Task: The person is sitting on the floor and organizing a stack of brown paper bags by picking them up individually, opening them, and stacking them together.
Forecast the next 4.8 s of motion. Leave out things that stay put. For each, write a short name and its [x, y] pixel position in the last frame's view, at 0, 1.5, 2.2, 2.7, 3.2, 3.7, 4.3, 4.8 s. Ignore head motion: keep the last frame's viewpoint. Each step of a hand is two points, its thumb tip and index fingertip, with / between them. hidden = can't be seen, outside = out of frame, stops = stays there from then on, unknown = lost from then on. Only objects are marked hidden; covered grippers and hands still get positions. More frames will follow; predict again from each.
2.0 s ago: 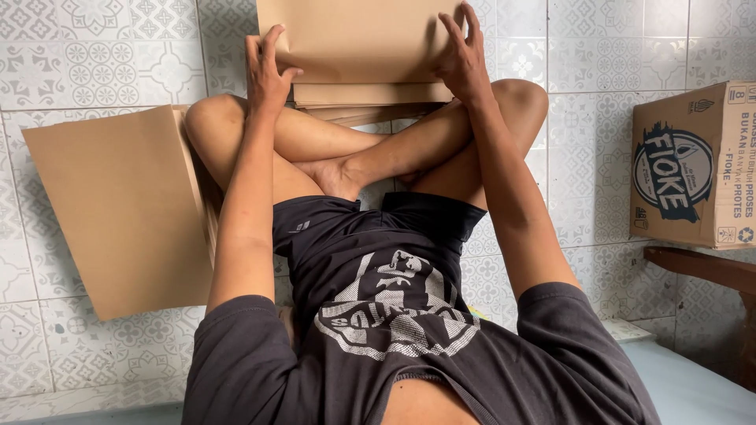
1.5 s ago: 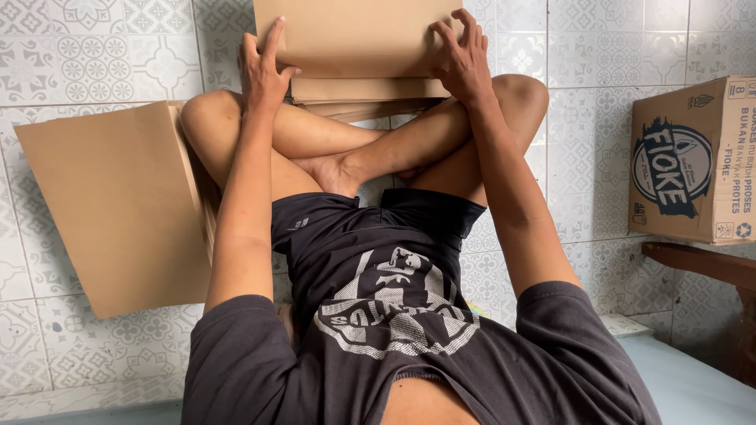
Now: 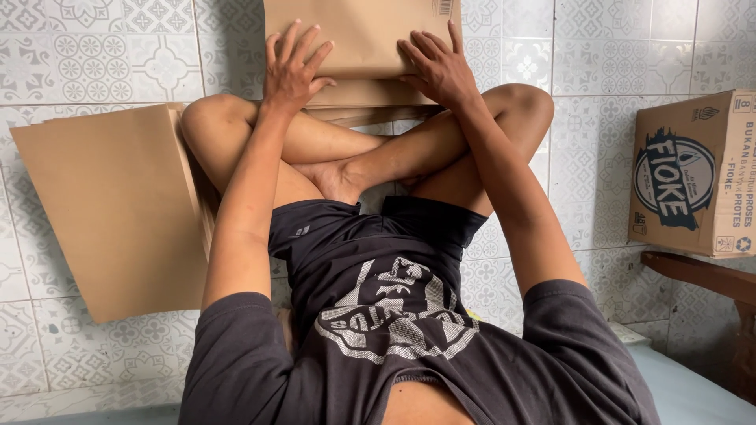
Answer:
left hand: [333, 80]/[332, 43] [290, 66]/[285, 44] [302, 78]/[298, 48] [299, 62]/[291, 47] [299, 56]/[296, 57] [304, 62]/[305, 55] stops
right hand: [403, 77]/[401, 39] [436, 68]/[434, 49] [437, 74]/[434, 46] [435, 69]/[436, 35] [433, 59]/[437, 49] [341, 86]/[338, 38] [367, 66]/[371, 63] [338, 64]/[342, 61]

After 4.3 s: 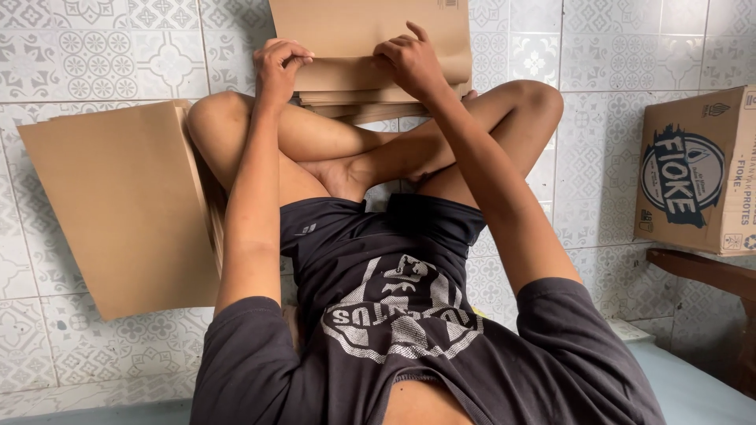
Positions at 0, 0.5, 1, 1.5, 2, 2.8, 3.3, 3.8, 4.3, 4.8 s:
brown paper sheets: [370, 40] [377, 31] [369, 38] [372, 33] [376, 34] [379, 36] [382, 36] [380, 37] [374, 31] [377, 23]
left hand: [311, 58]/[312, 56] [313, 57]/[313, 54] [299, 51]/[301, 47] [297, 53]/[300, 47] [307, 52]/[306, 50] [292, 48]/[288, 41] [295, 45]/[295, 50] [323, 59]/[324, 37] [357, 69]/[364, 48] [358, 57]/[364, 49]
right hand: [376, 60]/[380, 58] [347, 59]/[350, 55] [424, 71]/[424, 56] [372, 63]/[380, 61] [457, 59]/[452, 58] [470, 47]/[466, 50] [472, 47]/[466, 50] [477, 48]/[468, 50] [420, 75]/[420, 39] [401, 62]/[394, 44]

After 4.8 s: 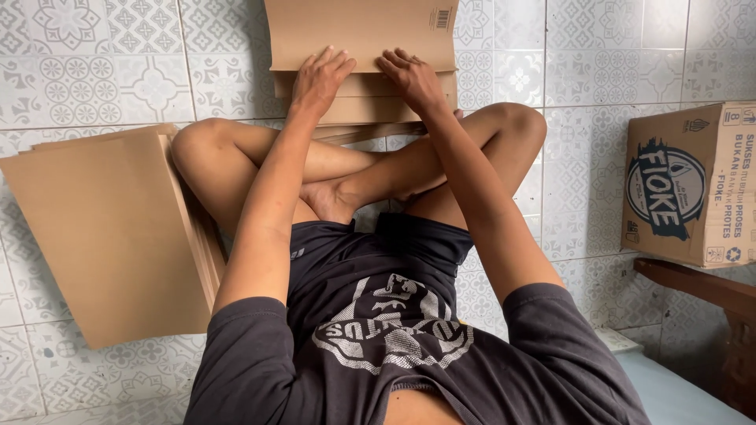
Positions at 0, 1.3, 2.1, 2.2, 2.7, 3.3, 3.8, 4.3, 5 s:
brown paper sheets: [361, 38] [361, 71] [361, 67] [358, 68] [351, 54] [341, 56] [332, 46] [342, 52] [339, 51]
left hand: [344, 71]/[349, 63] [364, 115]/[365, 89] [282, 90]/[266, 70] [279, 91]/[264, 73] [275, 93]/[263, 69] [264, 86]/[259, 62] [245, 74]/[236, 46] [258, 79]/[250, 58] [253, 68]/[253, 53]
right hand: [387, 75]/[379, 58] [376, 111]/[365, 81] [374, 112]/[370, 77] [360, 123]/[366, 75] [268, 93]/[266, 45] [349, 57]/[361, 19] [417, 31]/[437, 11] [430, 42]/[446, 45] [424, 48]/[439, 54]

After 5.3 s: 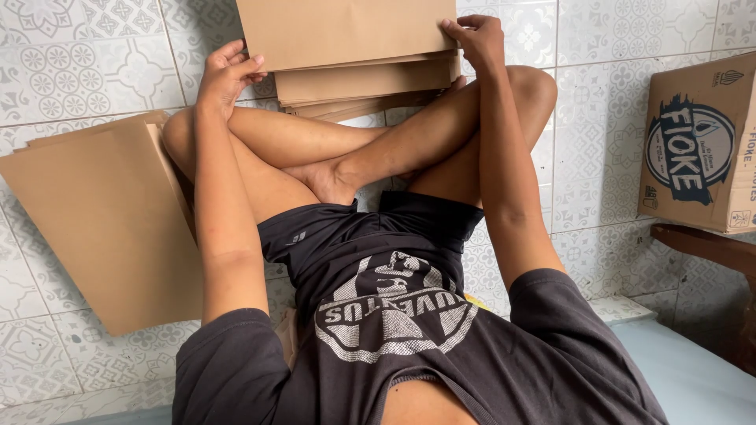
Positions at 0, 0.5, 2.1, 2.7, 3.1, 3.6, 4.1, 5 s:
brown paper sheets: [347, 32] [342, 22] [359, 36] [360, 35] [366, 10] [364, 11] [364, 11] [370, 2]
left hand: [259, 60]/[257, 42] [251, 49]/[243, 32] [327, 8]/outside [337, 121]/[366, 53] [340, 58]/[351, 2] [334, 53]/[339, 22] [312, 48]/[326, 24] [385, 33]/[386, 10]
right hand: [443, 23]/[459, 22] [442, 11]/[451, 8] unknown

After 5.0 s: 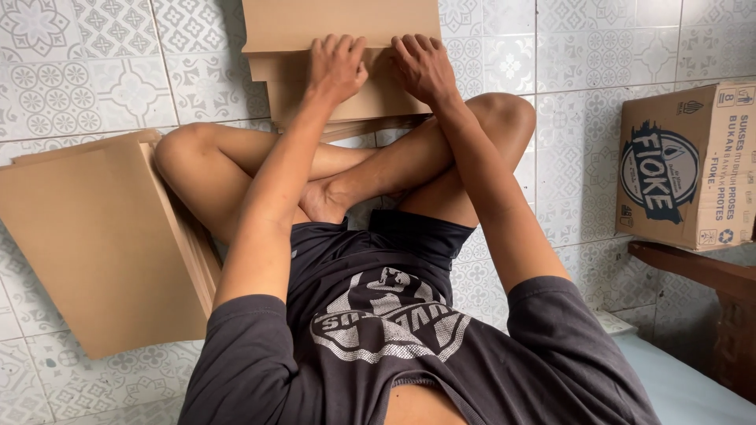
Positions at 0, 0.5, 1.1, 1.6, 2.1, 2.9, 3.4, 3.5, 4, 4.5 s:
brown paper sheets: [343, 31] [344, 35] [344, 37] [346, 43] [343, 38] [336, 47] [328, 19] [327, 18] [318, 39] [318, 34]
left hand: [358, 60]/[358, 38] [327, 58]/[339, 44] [317, 83]/[315, 62] [315, 83]/[316, 64] [394, 88]/[379, 56] [257, 74]/[247, 57] [244, 86]/[246, 67] [246, 88]/[250, 71] [250, 86]/[240, 69] [241, 75]/[232, 61]
right hand: [391, 57]/[396, 39] [398, 56]/[389, 42] [394, 74]/[387, 49] [400, 77]/[387, 55] [395, 84]/[385, 56] [375, 84]/[372, 42] [213, 55]/[213, 6] [206, 54]/outside [309, 40]/outside [381, 15]/outside

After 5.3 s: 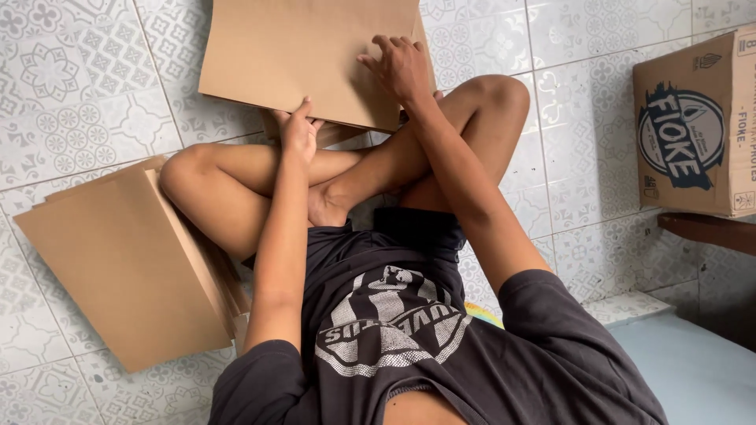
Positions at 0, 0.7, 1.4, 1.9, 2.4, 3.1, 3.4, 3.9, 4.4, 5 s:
brown paper sheets: [313, 57] [319, 115] [230, 251] [215, 239] [198, 237] [177, 260] stops
brown paper sheets: [355, 73] [355, 73] [355, 73] [355, 73] [355, 73] [355, 73] [401, 62] [406, 71] [406, 82] [402, 85]
left hand: [309, 102]/[290, 89] [257, 115]/[246, 98] [167, 280]/[155, 276] [134, 269]/[125, 259] [139, 269]/[110, 251] [310, 95]/[309, 76] [327, 104]/[315, 91] [330, 107]/[324, 90] [346, 121]/[325, 82] [346, 116]/[326, 77]
right hand: [363, 57]/[381, 39] [387, 123]/[386, 98] [275, 282]/[260, 222] [258, 277]/[221, 240] [242, 274]/[221, 234] [481, 55]/[493, 38] [473, 58]/[488, 58] [469, 64]/[482, 56] [466, 61]/[486, 31] [465, 62]/[481, 38]

